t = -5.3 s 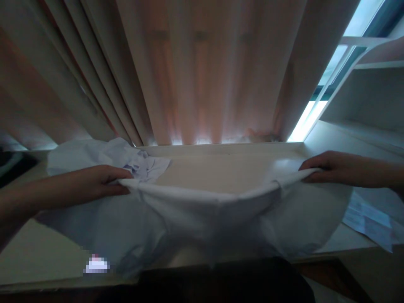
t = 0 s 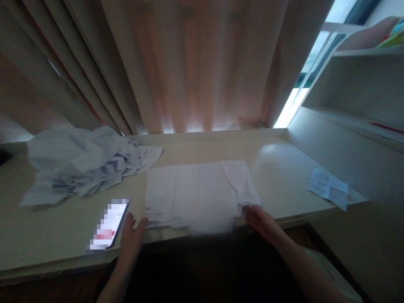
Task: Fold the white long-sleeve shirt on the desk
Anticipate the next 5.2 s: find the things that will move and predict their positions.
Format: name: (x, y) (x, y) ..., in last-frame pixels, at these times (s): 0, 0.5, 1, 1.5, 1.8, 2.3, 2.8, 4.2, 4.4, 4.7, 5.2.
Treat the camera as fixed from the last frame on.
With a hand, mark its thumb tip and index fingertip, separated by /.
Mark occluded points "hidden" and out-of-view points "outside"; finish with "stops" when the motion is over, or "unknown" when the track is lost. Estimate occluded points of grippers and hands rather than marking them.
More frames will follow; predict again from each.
left hand: (148, 215)/(144, 210) (185, 231)/(197, 217) (193, 219)/(195, 206) (207, 208)/(205, 196) (210, 199)/(204, 192) (211, 203)/(207, 194) (211, 203)/(207, 194) (205, 208)/(206, 199) (208, 210)/(209, 202) (200, 203)/(201, 195) unknown
right hand: (250, 207)/(247, 207) (223, 235)/(217, 210) (215, 217)/(214, 200) (246, 185)/(249, 182) (249, 185)/(251, 185) (243, 184)/(241, 187) (243, 178)/(240, 182) (232, 168)/(228, 167) (234, 167)/(229, 167) (248, 176)/(244, 176) (242, 165)/(243, 162)

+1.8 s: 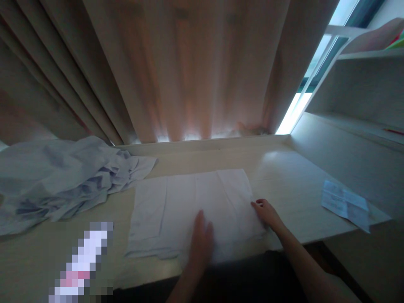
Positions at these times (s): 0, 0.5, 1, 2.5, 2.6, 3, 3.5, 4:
white long-sleeve shirt: (194, 210) (195, 211) (197, 211) (195, 211) (196, 211) (200, 212) stops
left hand: (208, 224)/(202, 213) (210, 229)/(205, 216) (209, 229)/(205, 216) (203, 236)/(204, 223) (206, 239)/(208, 227) (196, 230)/(197, 219) unknown
right hand: (253, 203)/(256, 202) (247, 204)/(245, 207) (247, 196)/(243, 200) (234, 185)/(228, 184) (236, 184)/(230, 184) (252, 194)/(247, 194) (244, 179)/(245, 174) (224, 189)/(227, 181)

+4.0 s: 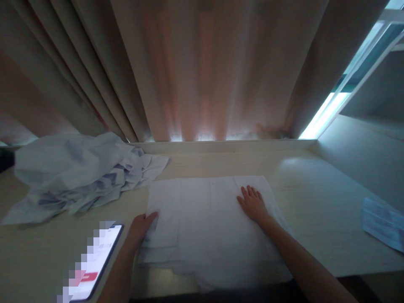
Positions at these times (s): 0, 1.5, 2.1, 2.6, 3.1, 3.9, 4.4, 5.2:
left hand: (156, 213)/(154, 221) (143, 234)/(147, 239) (157, 218)/(157, 208) (162, 226)/(156, 215) (154, 235)/(151, 243) (145, 239)/(155, 235) (152, 233)/(160, 227) (131, 241)/(126, 233)
right hand: (239, 197)/(243, 188) (203, 230)/(203, 213) (165, 275)/(165, 250) (165, 281)/(166, 250) (204, 247)/(207, 225) (203, 250)/(205, 227) (200, 252)/(203, 228) (200, 252)/(203, 228)

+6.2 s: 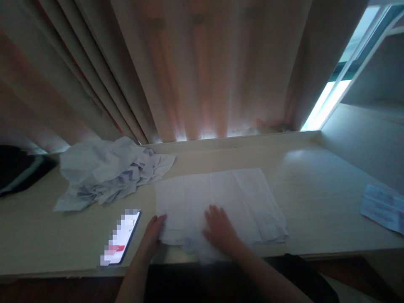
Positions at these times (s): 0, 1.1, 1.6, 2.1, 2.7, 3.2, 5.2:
white long-sleeve shirt: (217, 209) (216, 211) (219, 210) (229, 210) (242, 210) (236, 211) (213, 209)
left hand: (166, 215)/(169, 216) (167, 225)/(168, 220) (172, 208)/(175, 195) unknown

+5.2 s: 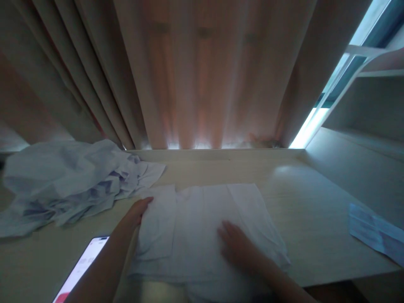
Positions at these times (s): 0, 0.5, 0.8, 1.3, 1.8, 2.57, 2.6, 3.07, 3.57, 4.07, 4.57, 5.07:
white long-sleeve shirt: (207, 231) (206, 236) (204, 245) (204, 244) (202, 242) (202, 246) (202, 247) (203, 241) (209, 238) (209, 239) (210, 242) (194, 245)
right hand: (228, 251)/(219, 233) (221, 292)/(208, 262) outside/(209, 284) (276, 231)/(281, 229) (267, 227)/(264, 232) (267, 227)/(258, 218) (267, 228)/(259, 217) (243, 228)/(236, 205) (274, 250)/(264, 236) (277, 263)/(267, 251) (262, 269)/(253, 255) (248, 246)/(247, 231)

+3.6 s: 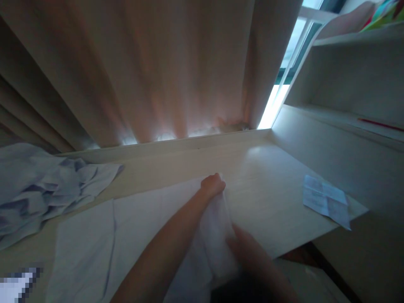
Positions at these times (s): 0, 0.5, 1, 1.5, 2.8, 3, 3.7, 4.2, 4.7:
white long-sleeve shirt: (158, 244) (162, 244) (156, 250) (140, 257) (141, 255) (138, 253) (146, 254) (147, 255) (139, 256)
right hand: (228, 241)/(221, 227) (231, 253)/(226, 241) (211, 267)/(206, 251) (202, 242)/(204, 225) (165, 197)/(165, 189) (176, 182)/(172, 178) (189, 176)/(187, 180) (188, 176)/(187, 180) (177, 198)/(177, 188)

